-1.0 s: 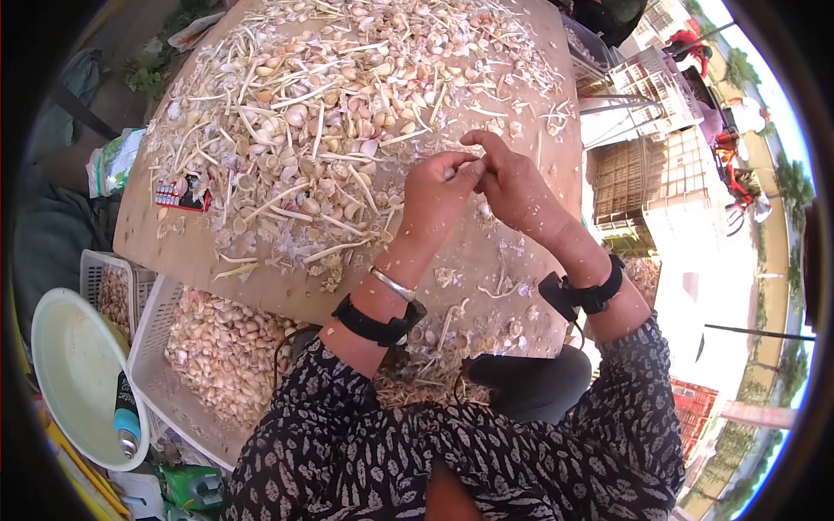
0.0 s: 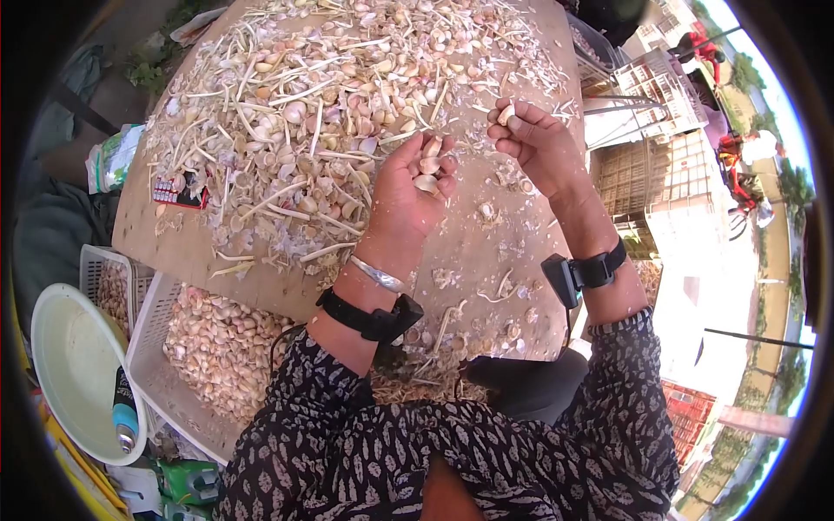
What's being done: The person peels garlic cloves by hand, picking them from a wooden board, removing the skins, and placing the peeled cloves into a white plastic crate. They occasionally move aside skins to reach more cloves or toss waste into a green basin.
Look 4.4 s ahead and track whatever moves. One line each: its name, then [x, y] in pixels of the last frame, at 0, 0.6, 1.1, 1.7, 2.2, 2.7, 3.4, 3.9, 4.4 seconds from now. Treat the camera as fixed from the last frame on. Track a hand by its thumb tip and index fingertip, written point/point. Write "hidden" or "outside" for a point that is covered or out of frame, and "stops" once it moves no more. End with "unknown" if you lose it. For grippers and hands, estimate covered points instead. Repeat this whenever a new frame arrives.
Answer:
handful of garlic cloves: [427, 167] [421, 174] [395, 162] [394, 168] [395, 169] [385, 157] stops
left hand: [420, 132]/[432, 138] [414, 140]/[424, 142] [370, 127]/[388, 130] [372, 132]/[386, 134] [375, 135]/[389, 136] [360, 126]/[379, 125] [370, 135]/[383, 131] [368, 131]/[382, 130] [363, 131]/[373, 130]
right hand: [514, 117]/[499, 104] [627, 374]/[579, 393] [518, 62]/[502, 71] [456, 103]/[454, 98] [573, 491]/outside [430, 85]/[430, 82] [459, 64]/[461, 60] [451, 71]/[444, 83] [429, 77]/[434, 72]

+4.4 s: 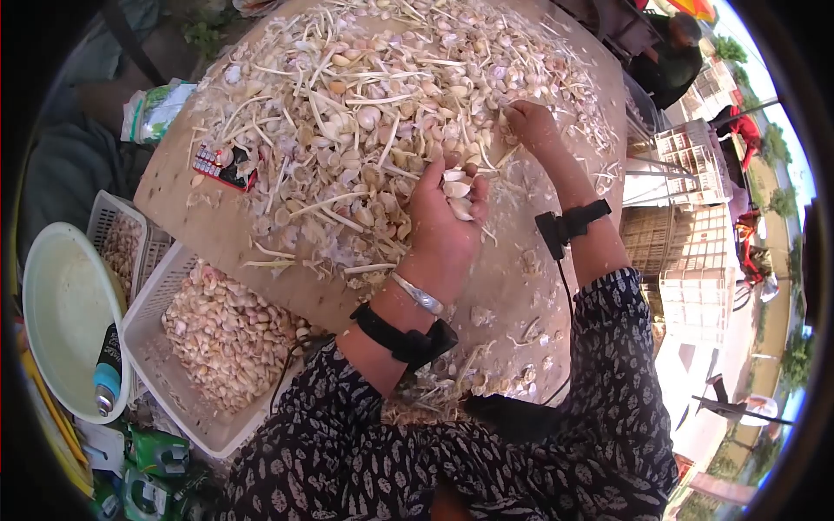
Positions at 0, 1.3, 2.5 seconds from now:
handful of garlic cloves: [457, 193] [378, 271] hidden
pale garlic clove: hidden [547, 253] [487, 489]
left hand: [440, 157]/[451, 160] [377, 227]/[387, 209] [497, 513]/[501, 499]
right hand: [501, 115]/[505, 111] [558, 263]/[549, 245] [512, 477]/[495, 468]

